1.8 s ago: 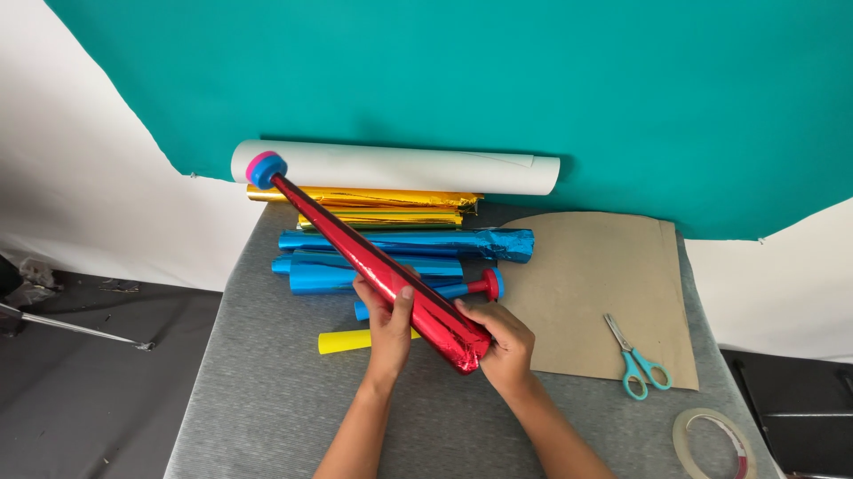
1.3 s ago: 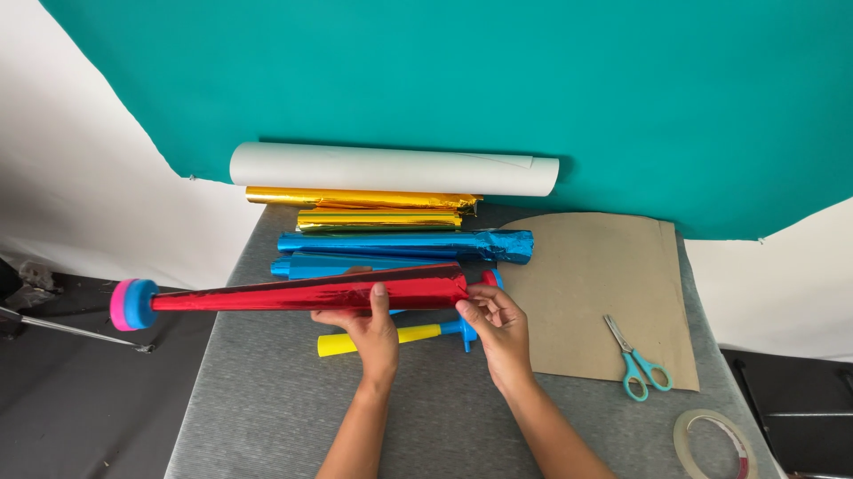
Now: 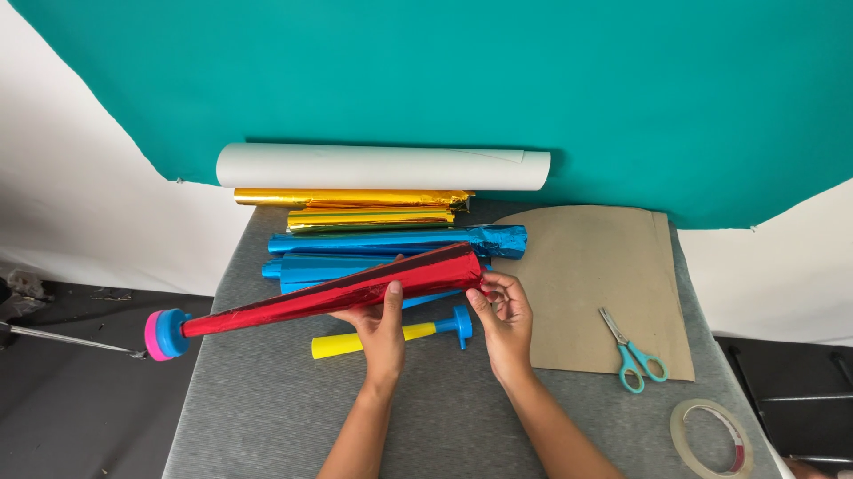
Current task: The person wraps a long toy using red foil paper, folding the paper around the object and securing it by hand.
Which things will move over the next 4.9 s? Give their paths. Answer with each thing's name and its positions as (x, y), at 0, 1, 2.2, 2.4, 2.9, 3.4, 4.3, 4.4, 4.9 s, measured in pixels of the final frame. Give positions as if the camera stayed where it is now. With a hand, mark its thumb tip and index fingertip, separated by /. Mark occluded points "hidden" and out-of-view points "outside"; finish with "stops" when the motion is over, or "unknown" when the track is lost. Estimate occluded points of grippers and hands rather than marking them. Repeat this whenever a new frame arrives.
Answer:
red foil-wrapped toy horn: (323, 298) (327, 269) (315, 282) (310, 283) (314, 289) (310, 295) (308, 287) (318, 292) (344, 296)
left hand: (409, 279)/(328, 275) (376, 282)/(342, 255) (366, 281)/(317, 272) (375, 282)/(311, 276) (386, 285)/(312, 280) (383, 293)/(310, 295) (387, 284)/(302, 280) (389, 288)/(310, 282) (401, 292)/(343, 282)
right hand: (469, 288)/(482, 273) (446, 322)/(455, 330) (447, 311)/(448, 304) (448, 309)/(448, 301) (458, 300)/(454, 297) (448, 302)/(452, 296) (460, 302)/(451, 299) (475, 296)/(461, 292) (475, 299)/(477, 297)

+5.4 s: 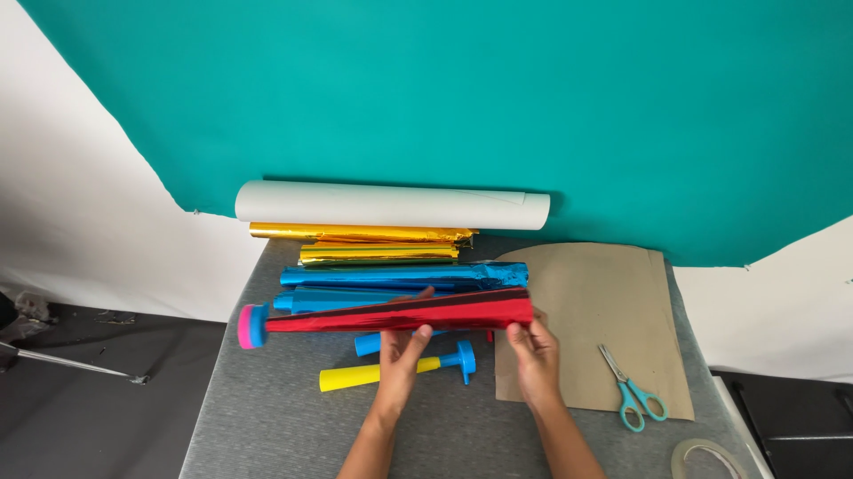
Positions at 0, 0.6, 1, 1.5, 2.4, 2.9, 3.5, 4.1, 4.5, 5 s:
red foil-wrapped toy horn: (389, 317) (448, 309) (474, 305) (433, 300) (422, 305) (425, 310) (428, 312) (422, 314) (413, 314) (401, 308)
left hand: (427, 331)/(415, 300) (371, 317)/(366, 301) (313, 324)/(332, 294) (286, 323)/(305, 287) (287, 328)/(295, 300) (288, 338)/(309, 307) (392, 315)/(372, 289) (389, 317)/(378, 300) (378, 319)/(373, 299) (377, 310)/(357, 284)
right hand: (511, 327)/(508, 307) (554, 316)/(554, 308) (581, 306)/(588, 291) (547, 298)/(545, 287) (549, 303)/(544, 301) (545, 305)/(537, 303) (543, 320)/(540, 305) (538, 317)/(533, 308) (517, 336)/(515, 317) (540, 313)/(547, 295)

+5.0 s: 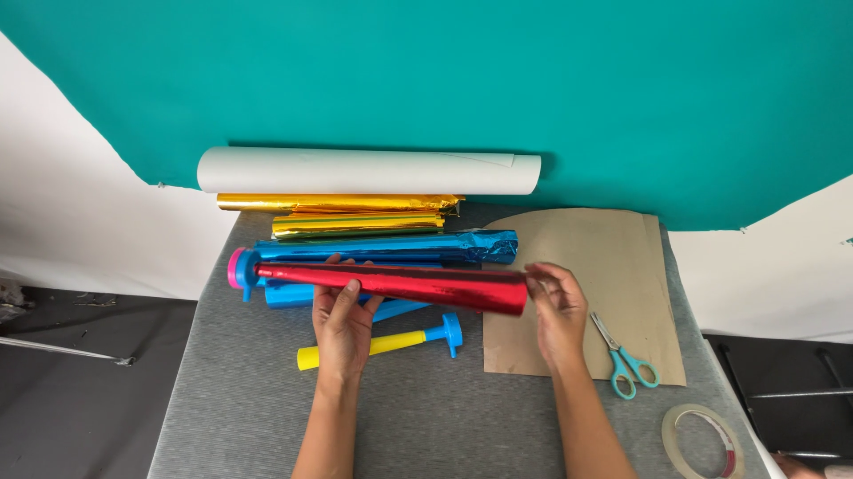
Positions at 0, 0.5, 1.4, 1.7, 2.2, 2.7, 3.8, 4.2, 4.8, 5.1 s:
red foil-wrapped toy horn: (382, 281) (387, 286) (377, 283) (368, 284) stops
left hand: (356, 283)/(334, 257) (361, 283)/(336, 257) (357, 282)/(330, 265) (344, 283)/(319, 267) (338, 279)/(316, 266) (343, 278)/(314, 265) (349, 278)/(315, 266) (357, 280)/(320, 269) stops
right hand: (527, 282)/(535, 264) (499, 303)/(503, 289) (483, 302)/(492, 287) (491, 313)/(492, 273) (485, 299)/(477, 282) (494, 301)/(486, 279) (492, 304)/(494, 280) (485, 302)/(490, 297) (485, 304)/(487, 294) (475, 308)/(480, 290)

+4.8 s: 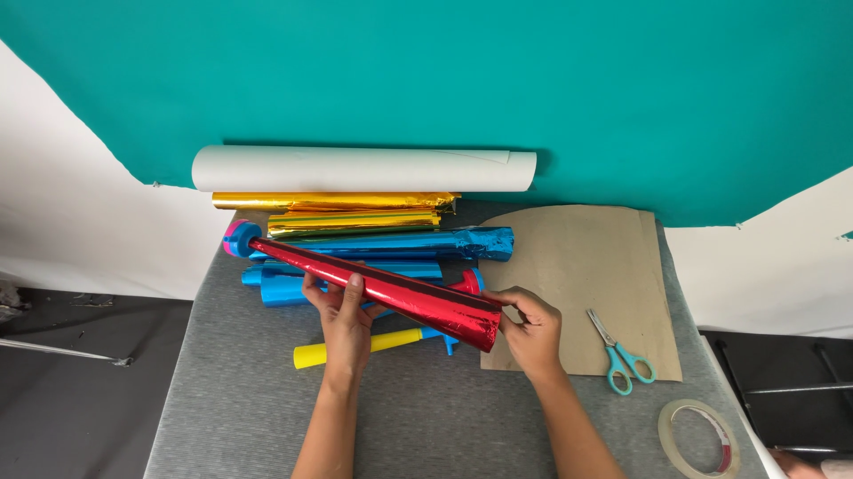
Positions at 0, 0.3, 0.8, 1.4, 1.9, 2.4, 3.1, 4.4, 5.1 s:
red foil-wrapped toy horn: (367, 283) (362, 281) (362, 282) (361, 282) (363, 282) (364, 278) (365, 278) (346, 277) (352, 275)
left hand: (353, 280)/(317, 269) (354, 280)/(311, 271) (358, 282)/(313, 272) (363, 283)/(315, 266) (358, 282)/(315, 265) (375, 285)/(315, 258) (372, 284)/(336, 258) (368, 287)/(317, 262) (377, 291)/(346, 256)
right hand: (481, 302)/(484, 292) (471, 306)/(476, 288) (473, 305)/(476, 289) (459, 313)/(464, 290) (455, 322)/(462, 297) (458, 319)/(465, 292) (452, 323)/(461, 294) (474, 299)/(476, 285) (465, 318)/(466, 299)

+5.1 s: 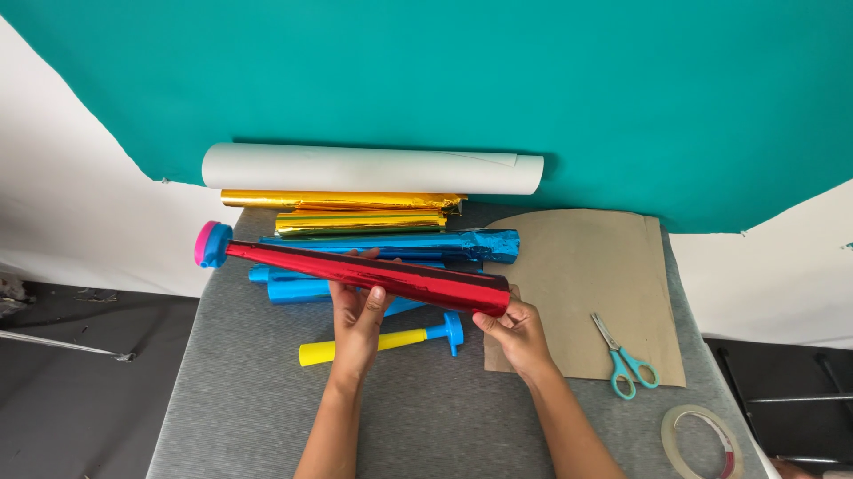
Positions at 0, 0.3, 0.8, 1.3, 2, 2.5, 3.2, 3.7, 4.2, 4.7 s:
red foil-wrapped toy horn: (359, 271) (345, 278) (337, 276) (345, 282) (358, 281) (356, 281) (344, 280) (352, 284) (349, 283) (357, 284)
left hand: (384, 287)/(353, 253) (396, 292)/(355, 256) (399, 292)/(356, 258) (351, 296)/(348, 257) (379, 304)/(370, 260) (382, 292)/(359, 260) (376, 299)/(347, 261) (385, 303)/(357, 263) (381, 300)/(354, 258) (389, 303)/(362, 263)
right hand: (469, 316)/(471, 297) (459, 316)/(460, 302) (473, 304)/(465, 292) (479, 306)/(473, 286) (453, 325)/(454, 301) (461, 323)/(456, 294) (446, 331)/(440, 322) (449, 326)/(453, 293) (471, 308)/(464, 297) (469, 313)/(471, 306)

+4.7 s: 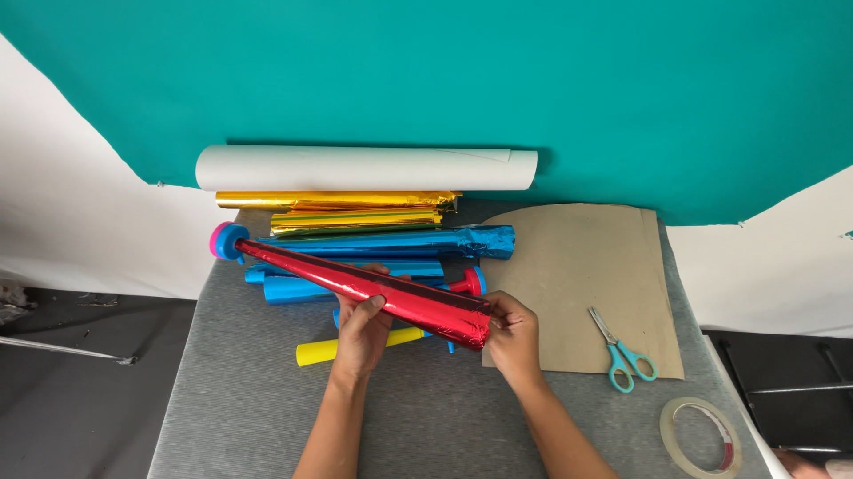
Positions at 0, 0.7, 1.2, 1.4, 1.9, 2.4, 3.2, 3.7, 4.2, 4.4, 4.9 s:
red foil-wrapped toy horn: (355, 283) (357, 283) (357, 282) (357, 280) (337, 280) (350, 280) (370, 286) (354, 278) (351, 280) (344, 279) (337, 278)
left hand: (387, 302)/(359, 262) (393, 299)/(365, 263) (387, 299)/(363, 262) (399, 301)/(367, 261) (352, 301)/(338, 262) (375, 291)/(353, 262) (396, 303)/(374, 269) (342, 280)/(327, 256) (352, 286)/(330, 257) (358, 288)/(330, 254) (376, 295)/(331, 258)
right hand: (467, 310)/(469, 303) (474, 310)/(475, 304) (452, 318)/(461, 289) (453, 323)/(462, 299) (456, 319)/(460, 274) (438, 320)/(453, 293) (445, 331)/(453, 302) (491, 303)/(486, 268) (460, 321)/(461, 309) (456, 312)/(454, 308) (460, 317)/(458, 321)

